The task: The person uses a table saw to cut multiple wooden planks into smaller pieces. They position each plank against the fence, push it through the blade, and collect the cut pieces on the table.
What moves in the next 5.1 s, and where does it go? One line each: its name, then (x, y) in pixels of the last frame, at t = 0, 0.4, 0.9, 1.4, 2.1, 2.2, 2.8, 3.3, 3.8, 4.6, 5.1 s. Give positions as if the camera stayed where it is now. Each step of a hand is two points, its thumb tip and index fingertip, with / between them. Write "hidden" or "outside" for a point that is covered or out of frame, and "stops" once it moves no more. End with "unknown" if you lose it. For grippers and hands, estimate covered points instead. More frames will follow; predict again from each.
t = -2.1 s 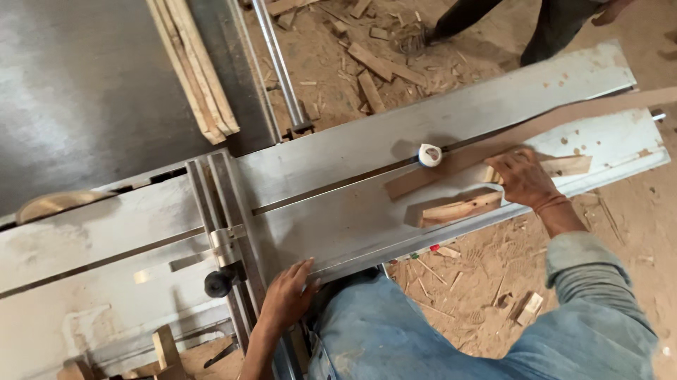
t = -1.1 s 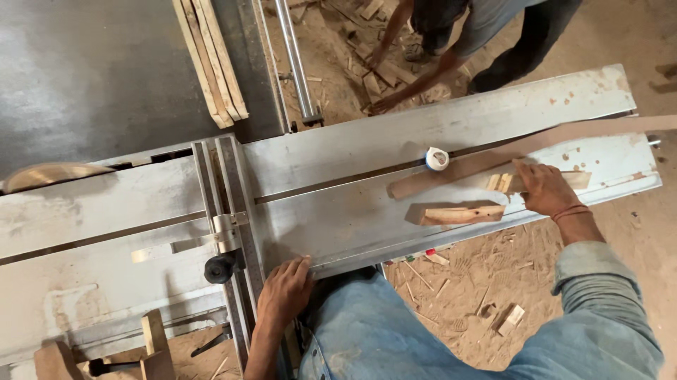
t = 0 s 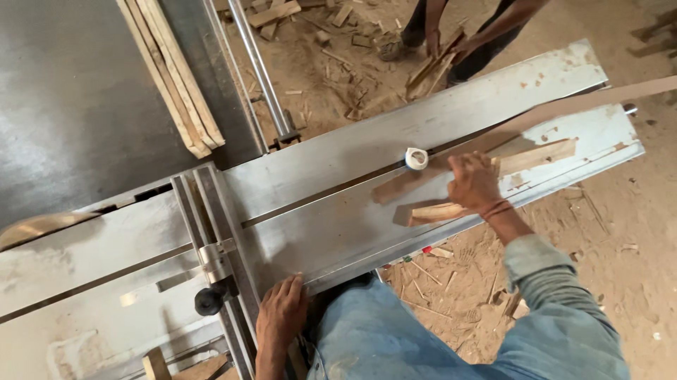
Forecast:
white tape measure: (416, 159) (416, 159) (369, 176) (254, 232) (245, 245) stops
bundle of long wooden planks: (167, 69) (167, 69) (167, 69) (167, 69) (167, 69) (167, 69) (167, 69) (167, 69) (163, 56) (145, 94) (142, 127)
left hand: (305, 290)/(299, 275) (301, 291)/(297, 276) (291, 290)/(287, 278) (283, 293)/(278, 281) (268, 294)/(264, 283) (271, 293)/(266, 282) (291, 302)/(284, 289) (267, 321)/(263, 324) (238, 337)/(245, 341) (125, 337)/(135, 315) (128, 258)/(143, 246)
right hand: (455, 179)/(452, 162) (448, 169)/(446, 157) (365, 180)/(367, 167) (257, 249)/(251, 226) (279, 86)/(288, 91) (310, 112)/(321, 116) (366, 143)/(366, 147) (243, 66)/(247, 59) (90, 48)/outside (83, 89)/(73, 37) (114, 144)/(103, 96)

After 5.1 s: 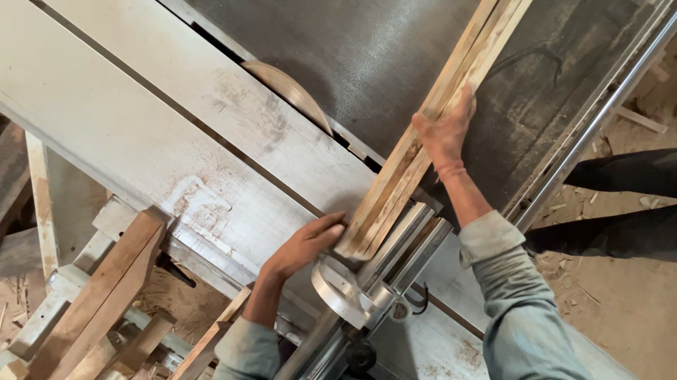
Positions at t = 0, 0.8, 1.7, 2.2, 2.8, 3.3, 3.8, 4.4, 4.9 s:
bundle of long wooden planks: (439, 118) (440, 137) (435, 148) (431, 150) (433, 150) (443, 143) (444, 144) (442, 144) (444, 138)
left hand: (337, 229)/(341, 215) (356, 244)/(346, 231) (353, 248)/(348, 231) (338, 259)/(350, 222) (346, 261)/(347, 228) (367, 255)/(353, 225) (368, 253)/(354, 224) (368, 253)/(354, 224) (342, 257)/(348, 224)
right hand: (418, 115)/(468, 82) (481, 74)/(504, 50) (464, 90)/(496, 59) (457, 93)/(492, 60) (456, 95)/(492, 62) (459, 96)/(488, 61) (464, 99)/(486, 64) (492, 108)/(463, 77) (489, 107)/(460, 76)

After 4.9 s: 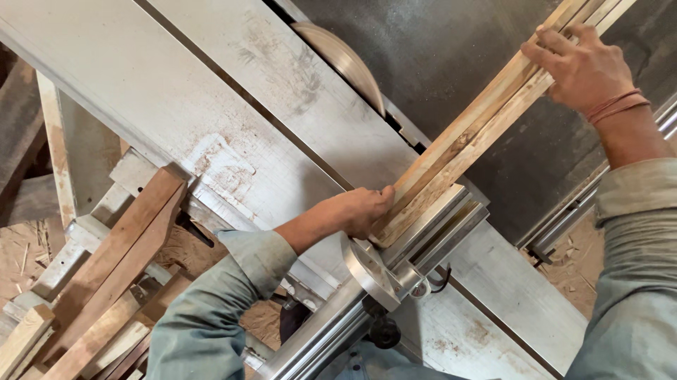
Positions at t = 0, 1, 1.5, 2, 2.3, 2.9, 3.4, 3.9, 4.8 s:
bundle of long wooden planks: (489, 114) (490, 113) (489, 113) (495, 110) (509, 95) (525, 87) (552, 50) (624, 88) (563, 66)
left hand: (368, 232)/(377, 199) (365, 224)/(377, 200) (365, 222)/(376, 203) (392, 240)/(384, 203) (391, 240)/(384, 203) (392, 238)/(385, 203) (393, 239)/(385, 206) (391, 236)/(383, 202) (394, 231)/(385, 188)
right hand: (550, 84)/(525, 45) (559, 78)/(526, 44) (560, 70)/(531, 41) (549, 67)/(531, 46) (545, 66)/(529, 43) (555, 68)/(533, 45) (542, 60)/(531, 36) (620, 86)/(604, 71) (451, 187)/(460, 169)

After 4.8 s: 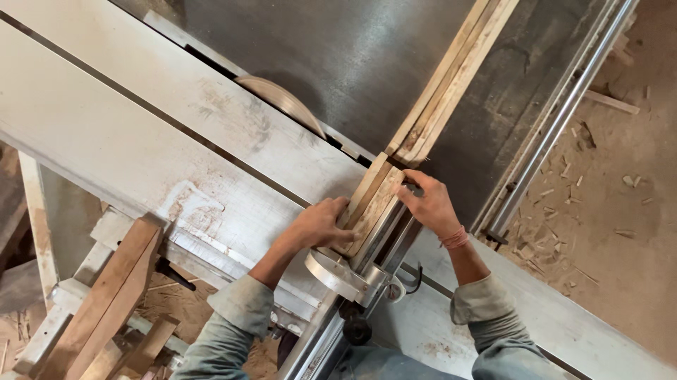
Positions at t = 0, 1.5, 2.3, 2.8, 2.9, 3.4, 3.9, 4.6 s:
bundle of long wooden planks: (455, 76) (461, 58) (424, 110) (420, 130) (419, 130) stops
left hand: (357, 238)/(344, 202) (344, 225)/(352, 236) (344, 221)/(343, 207) (357, 241)/(341, 215) (356, 242)/(343, 213) (335, 253)/(336, 219) (333, 243)/(335, 222) (332, 243)/(336, 224)
right hand: (398, 189)/(404, 173) (458, 16)/outside (407, 108)/(452, 76) (398, 126)/(444, 94) (405, 117)/(448, 93) (439, 72)/(458, 53) (434, 73)/(453, 54) (414, 81)/(442, 55)

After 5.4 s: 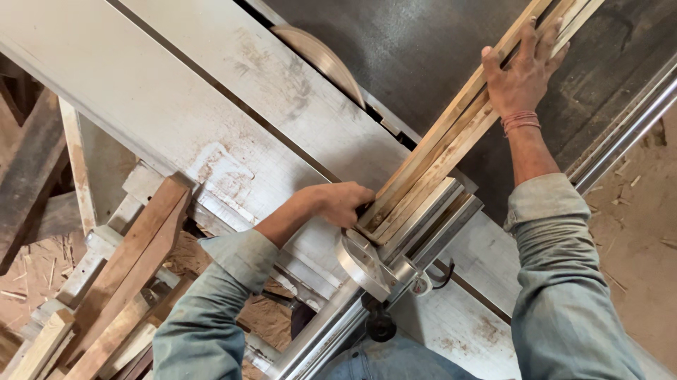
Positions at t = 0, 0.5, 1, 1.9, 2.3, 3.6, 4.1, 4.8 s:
bundle of long wooden planks: (476, 112) (483, 106) (495, 89) (504, 82) (541, 42) (580, 87) stops
bunch of short wooden pieces: hidden hidden hidden hidden (411, 189) (406, 195) (405, 205) outside
metal sliding saw table with fence: (335, 211) (338, 211) (337, 209) (335, 208) (334, 202) (354, 199) stops
left hand: (357, 222)/(367, 211) (392, 230)/(376, 215) (391, 228)/(377, 212) (391, 227)/(381, 214) (391, 228)/(380, 215) (385, 223)/(379, 183) (381, 215)/(378, 198) outside
right hand: (488, 52)/(526, 20) (494, 49)/(527, 21) (542, 71)/(509, 27) (533, 69)/(517, 37) (535, 69)/(519, 31) (435, 164)/(440, 150) (422, 180)/(439, 166) outside

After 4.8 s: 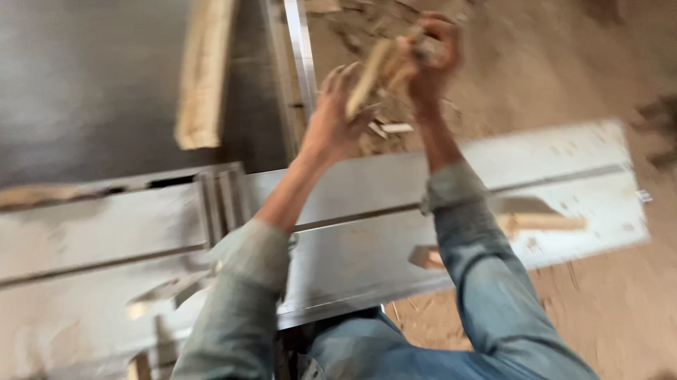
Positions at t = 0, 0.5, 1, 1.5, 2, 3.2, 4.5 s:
bunch of short wooden pieces: (383, 72) (401, 222) (411, 328) (469, 279) (461, 258) stops
left hand: (374, 114)/(354, 64) (364, 245)/(365, 207) (404, 354)/(395, 323) (437, 289)/(439, 267) (429, 271)/(433, 249) (417, 268)/(425, 257) (419, 268)/(423, 258)
right hand: (407, 36)/(425, 27) (417, 221)/(423, 201) (475, 297)/(483, 270) (493, 290)/(498, 267) (491, 265)/(489, 243) (502, 254)/(491, 249) (501, 246)/(488, 246)

